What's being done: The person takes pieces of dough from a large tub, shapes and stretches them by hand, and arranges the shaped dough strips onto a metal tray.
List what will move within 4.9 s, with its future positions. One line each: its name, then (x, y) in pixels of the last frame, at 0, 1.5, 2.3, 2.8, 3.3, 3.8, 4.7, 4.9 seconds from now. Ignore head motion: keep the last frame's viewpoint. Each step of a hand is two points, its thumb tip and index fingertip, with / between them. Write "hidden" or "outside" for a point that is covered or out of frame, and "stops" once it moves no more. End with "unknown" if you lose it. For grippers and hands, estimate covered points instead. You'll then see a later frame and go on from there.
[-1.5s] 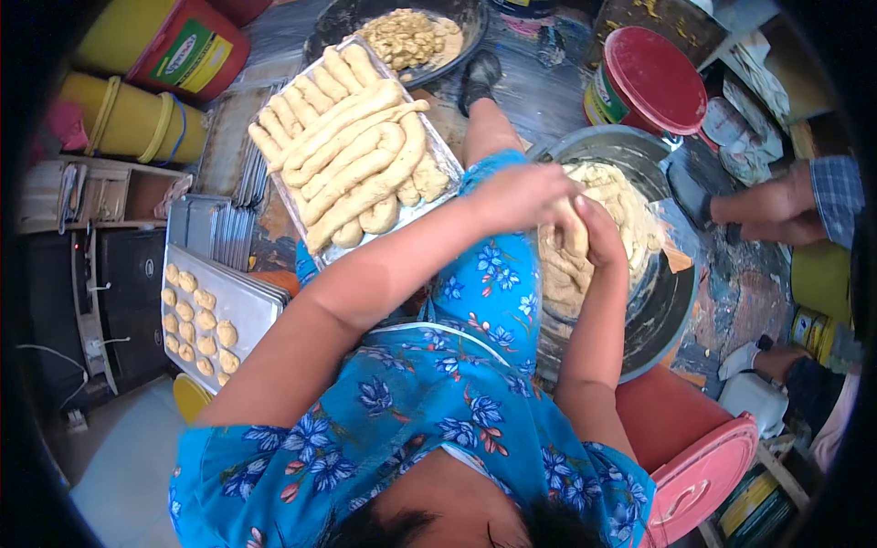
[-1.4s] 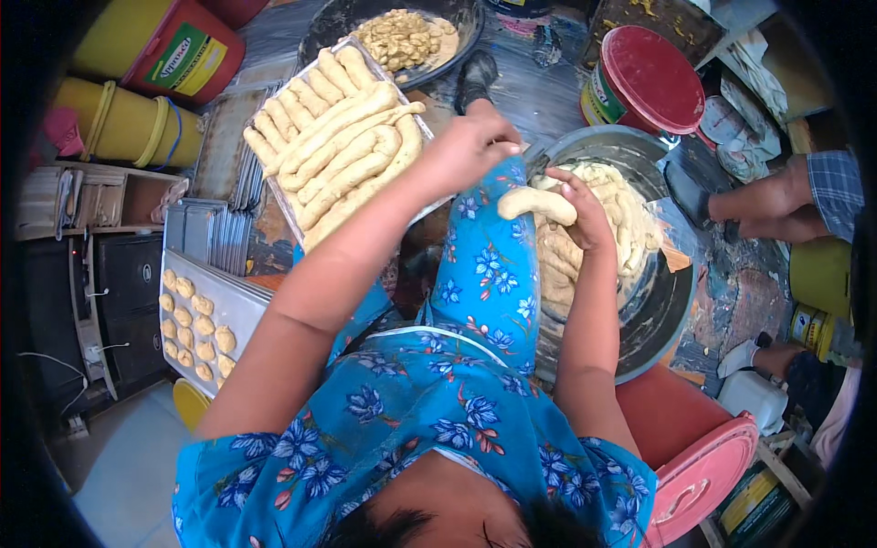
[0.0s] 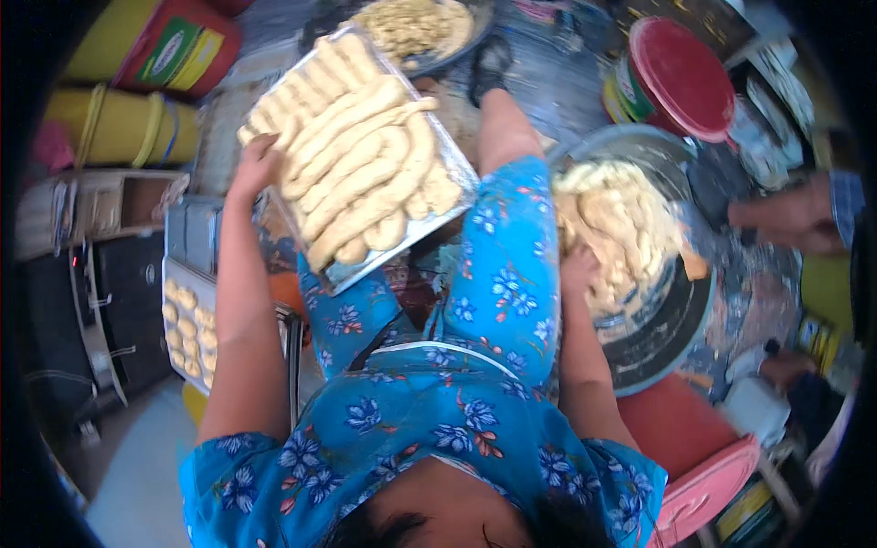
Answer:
medium dough strip: hidden hidden hidden hidden hidden (738, 272) (616, 237) (616, 237)
left hand: (285, 144)/(279, 124) (321, 111)/(310, 96) (370, 90)/(358, 65) (598, 240)/(606, 205) (597, 229)/(598, 204) (597, 225)/(594, 203) stops
right hand: (563, 255)/(579, 239) (352, 80)/(342, 66) (498, 119)/(497, 90) (579, 221)/(611, 206) (604, 202)/(617, 199) (776, 267)/(768, 247) (553, 299)/(562, 304) (531, 295)/(534, 301)

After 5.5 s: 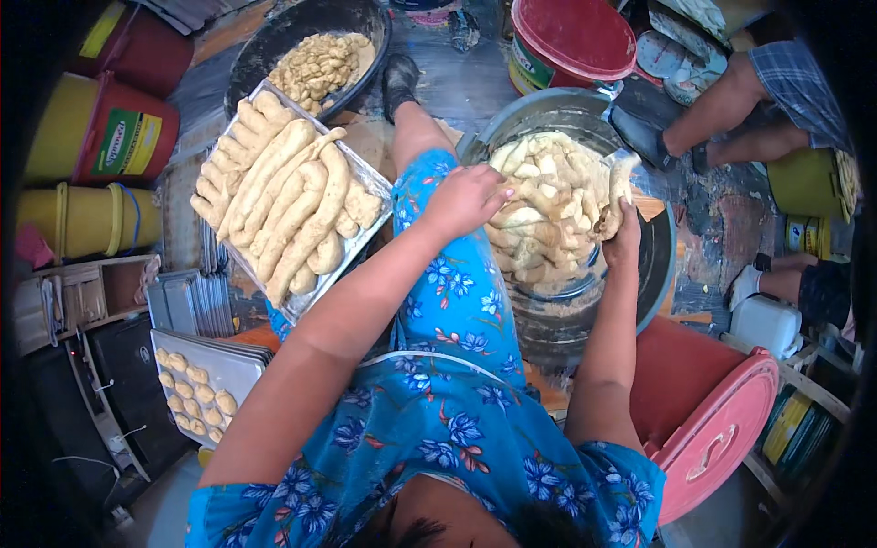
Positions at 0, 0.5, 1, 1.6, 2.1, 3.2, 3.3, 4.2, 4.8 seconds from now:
medium dough strip: (618, 192) (565, 200) (270, 127) (238, 144) (246, 152) stops
short dough strip: hidden hidden hidden hidden hidden hidden hidden (518, 235) (186, 140)
left hand: (509, 192)/(500, 180) (545, 233)/(547, 193) (204, 165)/(209, 154) (206, 186)/(203, 177) (227, 170)/(211, 158) (509, 198)/(504, 177) (504, 196)/(500, 177) (523, 261)/(538, 194) (207, 135)/(199, 126)
right hand: (624, 195)/(614, 187) (603, 192)/(601, 171) (297, 90)/(289, 78) (255, 105)/(252, 98) (376, 98)/(371, 83) (502, 254)/(500, 254) (527, 251)/(523, 247) (524, 245)/(518, 228) (378, 183)/(371, 165)

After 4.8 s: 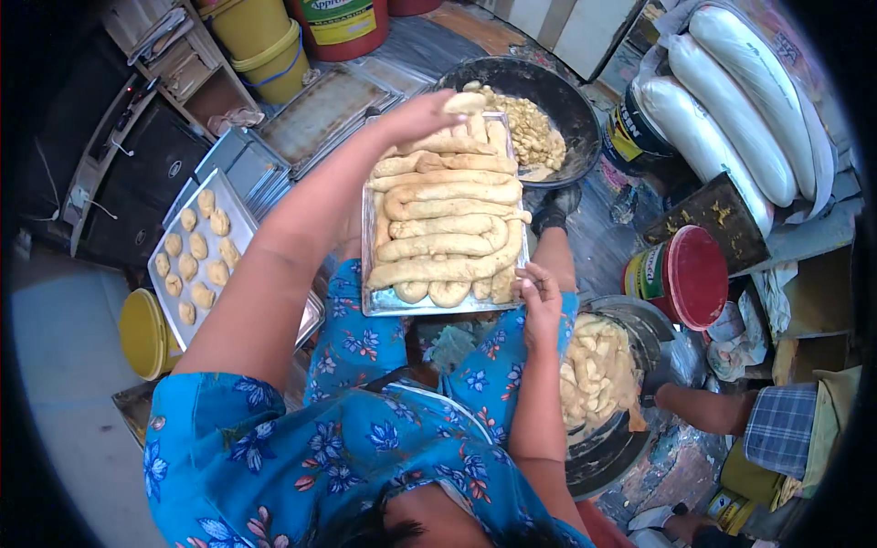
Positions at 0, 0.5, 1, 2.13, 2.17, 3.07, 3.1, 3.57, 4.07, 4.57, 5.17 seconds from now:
short dough strip: (462, 103) (426, 125) (414, 120) (417, 129) stops
small dough piece: hidden hidden hidden hidden hidden (512, 127) (498, 133) (494, 133) hidden hidden hidden
long dough rope: hidden hidden hidden hidden hidden hidden hidden hidden hidden (579, 373) (592, 353)
left hand: (466, 115)/(457, 96) (419, 120)/(426, 115) (415, 102)/(407, 99) (583, 370)/(597, 348) (585, 371)/(598, 350) (499, 136)/(497, 123) (483, 139)/(481, 128) (472, 130)/(456, 121) (587, 296)/(598, 275) (567, 383)/(592, 369) (598, 353)/(599, 340)
right hand: (528, 279)/(532, 263) (510, 288)/(510, 274) (502, 288)/(501, 272) (509, 406)/(506, 412) (506, 406)/(506, 413) (524, 256)/(523, 247) (520, 257)/(520, 248) (527, 254)/(524, 245) (594, 312)/(601, 306) (567, 365)/(580, 354) (489, 396)/(489, 396)

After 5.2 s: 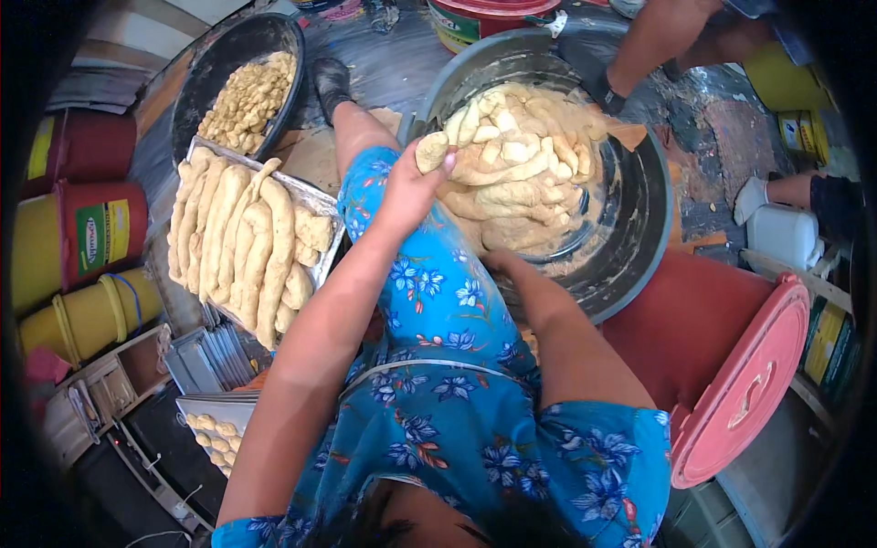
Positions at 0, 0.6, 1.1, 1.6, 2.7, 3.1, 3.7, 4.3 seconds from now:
long dough rope: (459, 162) (437, 155) (445, 158) (444, 156) (380, 84) (245, 146) (253, 266) (251, 267)
left hand: (460, 155)/(452, 141) (452, 159)/(447, 148) (458, 158)/(448, 143) (451, 138)/(443, 120) (136, 17)/outside (106, 152)/(109, 150) (189, 203)/(189, 196) (242, 300)/(234, 268)
right hand: (486, 261)/(490, 257) (456, 203)/(456, 196) (545, 159)/(542, 153) (476, 136)/(455, 114) (456, 158)/(463, 140) (469, 126)/(466, 98) (282, 298)/(283, 265) (303, 268)/(291, 242)

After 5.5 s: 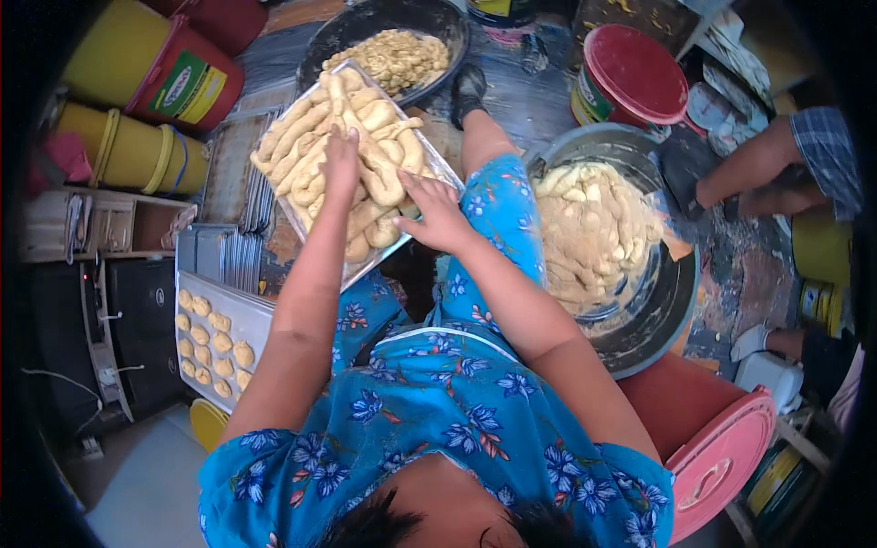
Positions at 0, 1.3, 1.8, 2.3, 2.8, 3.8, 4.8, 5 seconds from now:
long dough rope: hidden hidden (666, 204) (603, 203) (591, 219) (596, 238) (605, 228) (620, 244)
left hand: (351, 130)/(332, 124) (559, 209)/(558, 193) (565, 209)/(561, 193) (568, 211)/(562, 197) (563, 216)/(567, 198) (564, 212)/(570, 187) (560, 202)/(564, 184) (561, 204)/(565, 187)
right hand: (401, 219)/(407, 168) (580, 194)/(577, 193) (692, 214)/(692, 195) (618, 222)/(634, 201) (591, 237)/(596, 212) (618, 265)/(632, 257) (536, 261)/(527, 257) (577, 221)/(574, 215)

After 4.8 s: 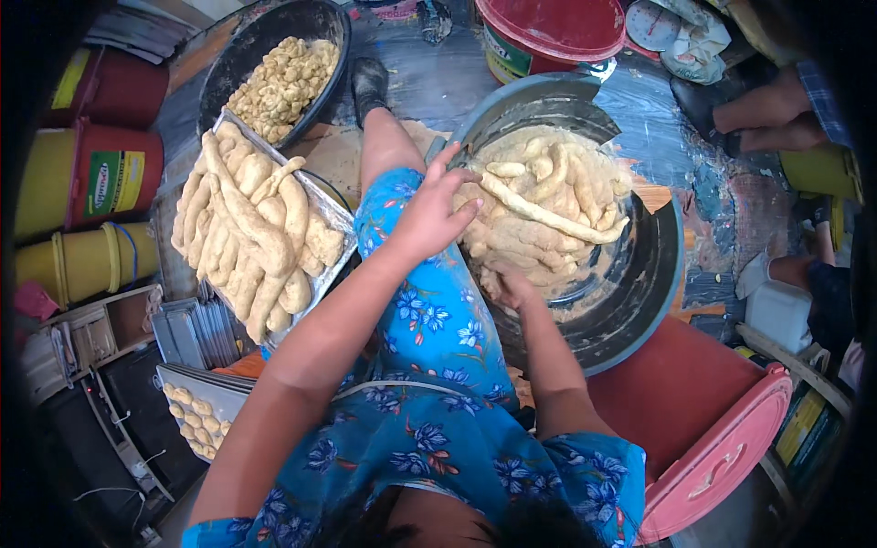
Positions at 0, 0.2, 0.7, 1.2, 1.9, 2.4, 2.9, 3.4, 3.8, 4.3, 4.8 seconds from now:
long dough rope: (545, 216) (568, 232) (552, 233) (531, 231) (526, 243) (545, 230) (534, 235) (522, 221) (354, 38) (110, 208) (118, 175)
left hand: (479, 200)/(479, 175) (480, 202)/(481, 178) (481, 200)/(481, 181) (485, 197)/(484, 180) (477, 199)/(479, 186) (477, 200)/(479, 187) (481, 190)/(480, 164) (541, 202)/(539, 183) unknown
right hand: (486, 256)/(477, 252) (522, 199)/(518, 192) (510, 235)/(530, 211) (549, 243)/(573, 234) (480, 237)/(489, 209) (503, 194)/(510, 169) (494, 165)/(478, 161) (559, 182)/(529, 168) (500, 207)/(513, 193) (317, 137)/(323, 110) (185, 131)/(192, 116)

